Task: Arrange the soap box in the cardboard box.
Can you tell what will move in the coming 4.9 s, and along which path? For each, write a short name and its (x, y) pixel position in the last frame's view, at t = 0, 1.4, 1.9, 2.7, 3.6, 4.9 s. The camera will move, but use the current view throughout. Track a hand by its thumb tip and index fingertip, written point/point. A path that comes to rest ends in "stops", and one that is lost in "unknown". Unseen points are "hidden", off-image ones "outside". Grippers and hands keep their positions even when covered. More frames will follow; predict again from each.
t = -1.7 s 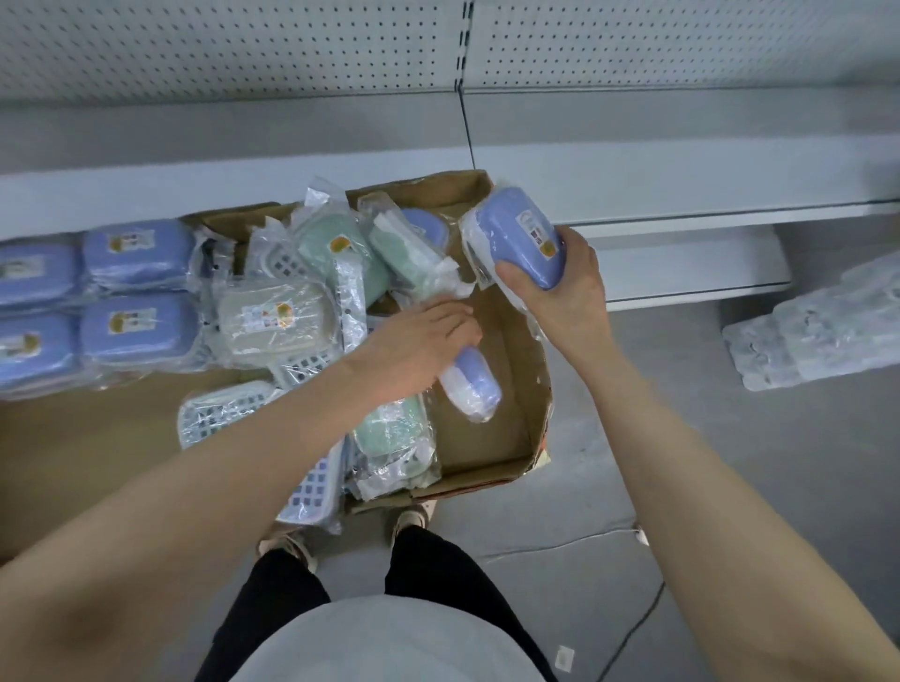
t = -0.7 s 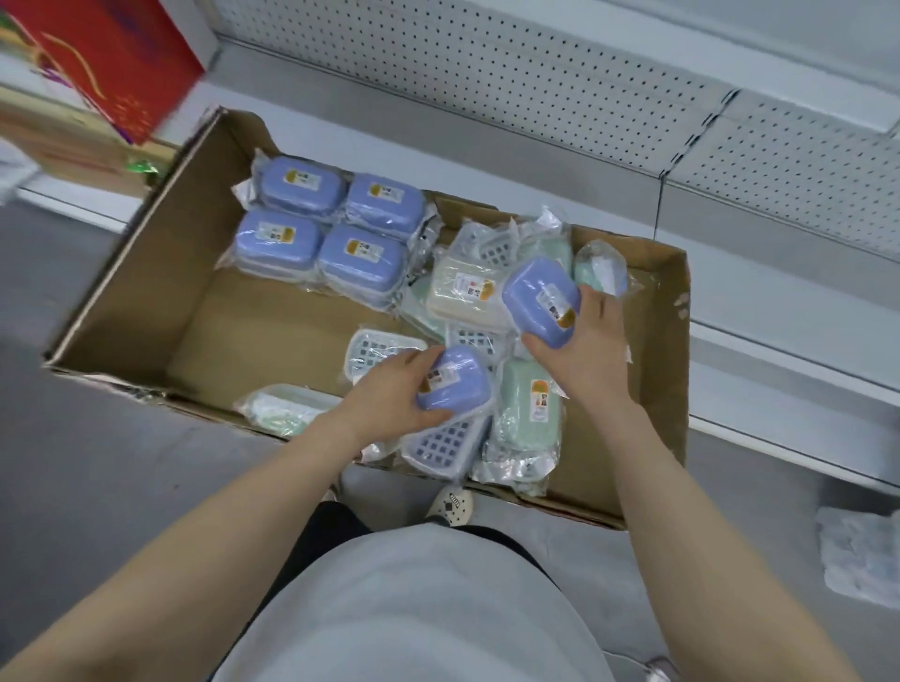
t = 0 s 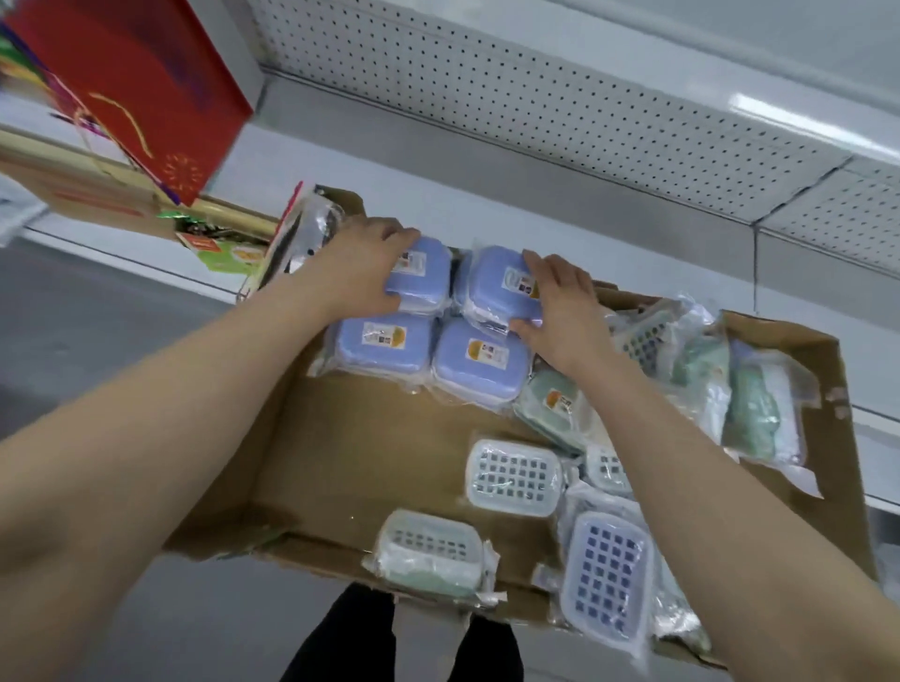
blue soap box: (607, 577) (613, 554) (558, 543) (563, 560) (388, 352) (367, 338)
blue soap box: hidden (684, 471) (674, 464) (676, 571) (497, 370) (492, 360)
green soap box: hidden (706, 595) (700, 544) stops
left hand: (393, 296)/(411, 233) (627, 625)/(603, 512) (560, 589)/(528, 484) (553, 612)/(568, 517) (371, 397)/(385, 312) (587, 595)/(608, 530)
right hand: (518, 323)/(531, 257) (712, 564)/(698, 535) (649, 505)/(693, 441) (671, 623)/(695, 558) (508, 417)/(514, 341) (737, 518)/(752, 468)

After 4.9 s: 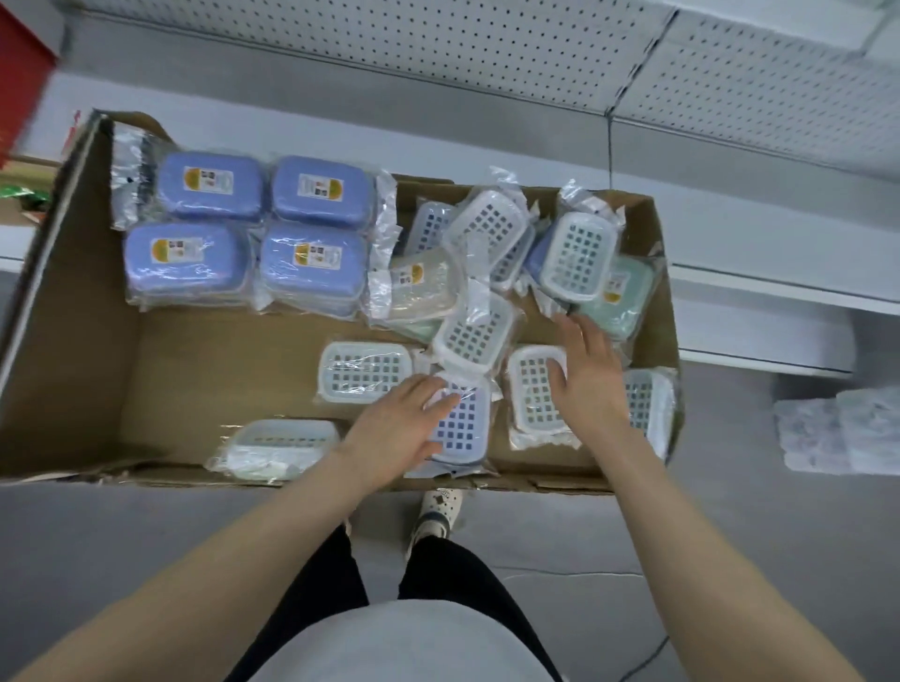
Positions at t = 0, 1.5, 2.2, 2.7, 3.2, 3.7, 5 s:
blue soap box: (460, 419) (440, 395) (419, 417) (451, 361) (457, 302) (314, 253) (173, 185)
blue soap box: (541, 253) (570, 248) (568, 248) (557, 254) (517, 260) (450, 209) (302, 185)
left hand: (434, 454)/(449, 397) (424, 391)/(415, 382) (421, 445)/(404, 387) (458, 359)/(443, 311) (474, 343)/(436, 282) (312, 304)/(282, 212) (317, 219)/(346, 167)
right hand: (556, 362)/(564, 317) (577, 286)/(563, 272) (560, 292)/(526, 241) (530, 264)/(586, 224) (515, 297)/(543, 223) (455, 256)/(468, 167) (504, 272)/(511, 221)

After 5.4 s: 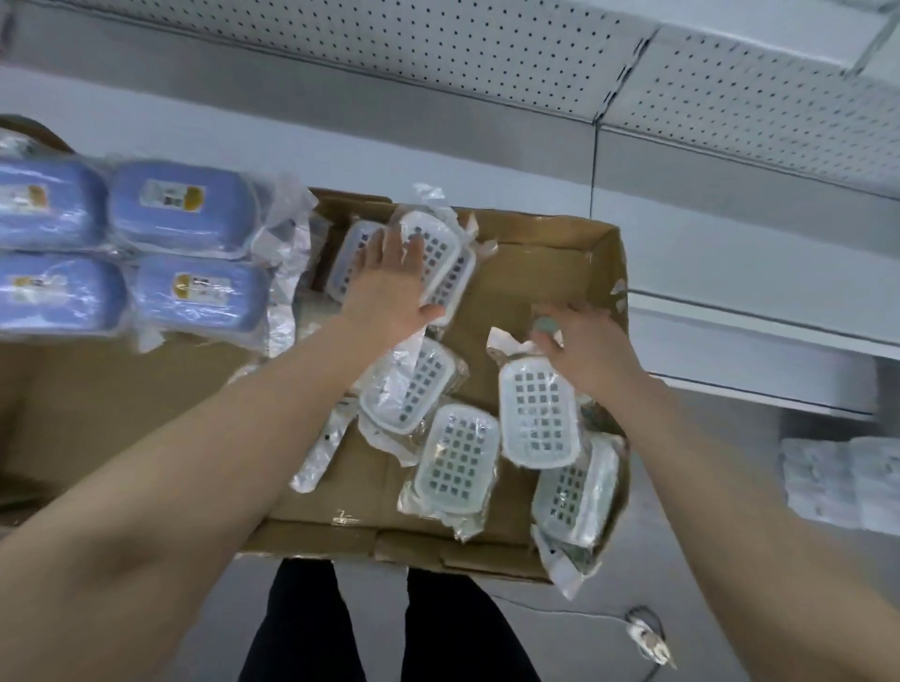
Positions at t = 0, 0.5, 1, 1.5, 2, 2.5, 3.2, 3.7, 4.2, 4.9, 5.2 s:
beige soap box: (316, 353) (316, 353) (316, 353) (336, 399) (342, 407) (623, 446) outside outside outside outside outside
beige soap box: (426, 250) (433, 284) (422, 375) (415, 360) (428, 354) (845, 528) outside outside outside outside outside
left hand: (437, 307)/(413, 233) (429, 301)/(404, 250) (415, 389)/(393, 344) (301, 396)/(341, 340) (333, 452)/(329, 366) (599, 472)/(597, 356) outside outside outside outside outside
right hand: (537, 330)/(539, 310) (521, 316)/(521, 288) (423, 355)/(413, 321) (423, 371)/(424, 312) (449, 383)/(446, 300) (767, 533)/(879, 506) outside outside outside outside outside

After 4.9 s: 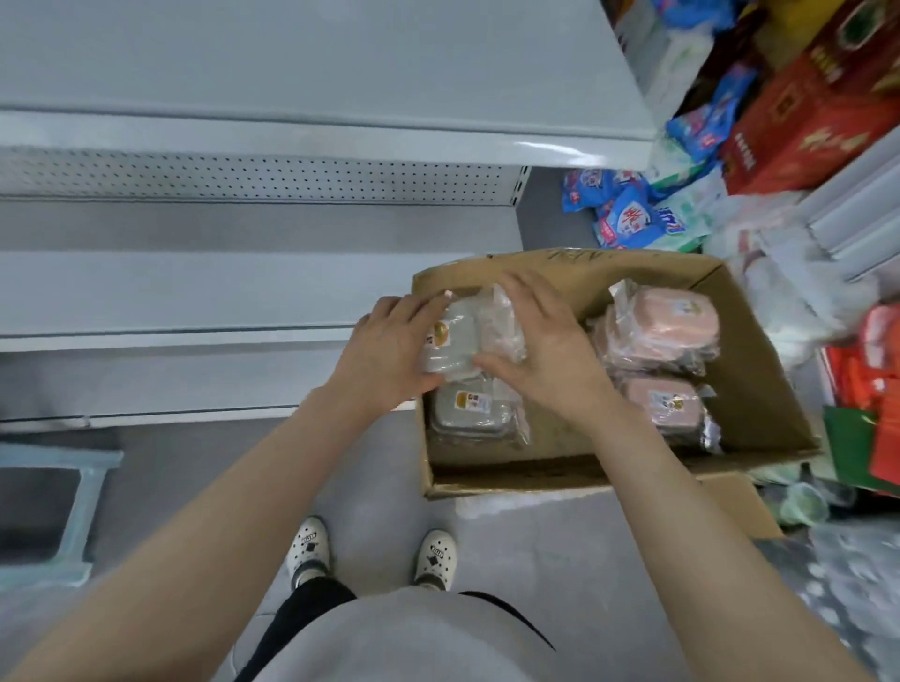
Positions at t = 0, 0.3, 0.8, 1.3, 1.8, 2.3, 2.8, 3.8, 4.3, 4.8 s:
beige soap box: (457, 337) (496, 361) (469, 394) (447, 409) hidden hidden hidden hidden hidden hidden
left hand: (443, 382)/(438, 302) (481, 394)/(481, 321) (411, 385)/(408, 348) (272, 391)/(261, 355) outside outside outside outside outside outside
right hand: (476, 353)/(505, 273) (496, 399)/(508, 318) (488, 431)/(480, 359) (364, 343)/(362, 314) outside outside outside outside outside outside

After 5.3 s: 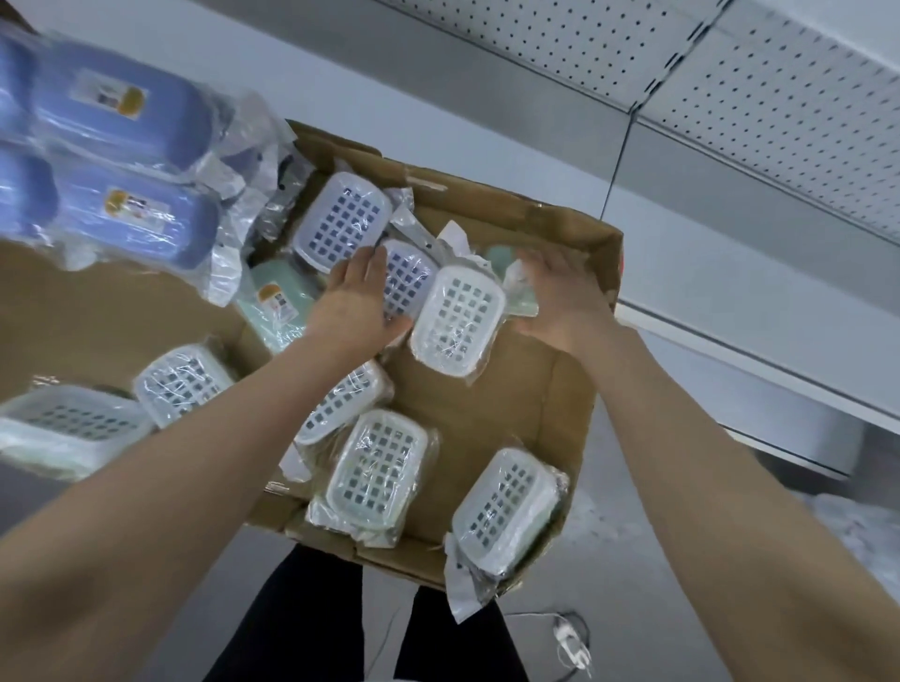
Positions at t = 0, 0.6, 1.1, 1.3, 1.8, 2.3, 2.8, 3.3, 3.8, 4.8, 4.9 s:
blue soap box: (402, 278) (413, 263) (246, 352) (212, 375) (229, 384) stops
green soap box: (342, 401) (342, 401) (342, 401) (342, 401) (337, 383) (362, 366) (405, 361) (414, 334) (414, 319) (531, 247) (536, 251)
green soap box: (458, 319) (447, 353) (418, 300) (347, 300) (367, 294) (437, 389) (499, 341) (519, 374) (519, 374) hidden hidden
green soap box: (505, 510) (505, 510) (505, 510) (505, 510) (505, 510) (505, 510) (505, 510) (512, 472) (527, 318) (538, 349) (548, 346)
left hand: (408, 314)/(377, 243) (415, 302)/(388, 224) (252, 420)/(225, 352) (264, 428)/(271, 364) (339, 425)/(330, 339) (331, 362)/(348, 314) (392, 355)/(365, 327) (421, 319)/(399, 284) (419, 360)/(393, 278) (492, 371)/(547, 318) (510, 356)/(564, 315)
right hand: (514, 319)/(521, 251) (486, 329)/(495, 298) (502, 353)/(488, 357) (495, 356)/(482, 351) (374, 333)/(372, 243) (444, 412)/(454, 371) (504, 370)/(507, 306) (522, 417)/(523, 396) (550, 386)/(566, 348) (534, 270)/(538, 221) (550, 259)/(544, 229)

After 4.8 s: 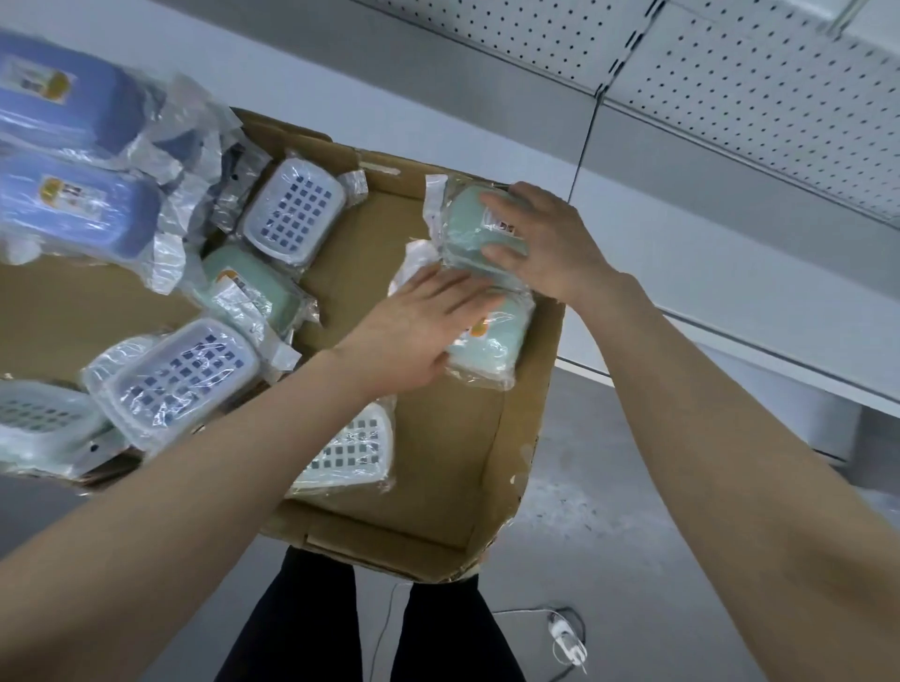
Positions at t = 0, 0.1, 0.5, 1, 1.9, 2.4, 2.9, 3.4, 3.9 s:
blue soap box: (180, 380) (180, 380) (180, 380) (188, 347) (332, 410) (294, 386) stops
green soap box: (45, 425) (45, 425) (45, 425) (45, 425) (45, 425) (52, 420) (72, 369) (60, 341) (188, 403)
green soap box: (115, 368) (115, 368) (115, 368) (115, 368) (115, 368) (115, 368) (156, 339) (120, 381) (375, 435)
green soap box: (347, 447) (347, 447) (347, 447) (351, 476) (425, 393) (435, 402) (435, 402) (435, 402) hidden
left hand: (442, 351)/(494, 294) (462, 336)/(513, 291) (349, 357)/(363, 295) (199, 413)/(195, 333) (320, 411)/(317, 349) (30, 474)/(63, 377) (14, 370)/(26, 335) (38, 392)/(14, 310) (167, 468)/(147, 366)
right hand: (483, 248)/(488, 199) (497, 236)/(495, 207) (480, 280)/(478, 241) (334, 496)/(365, 450) (401, 418)/(410, 373) (245, 374)/(242, 335) (193, 370)/(199, 318) (112, 424)/(148, 329) (357, 486)/(397, 401)

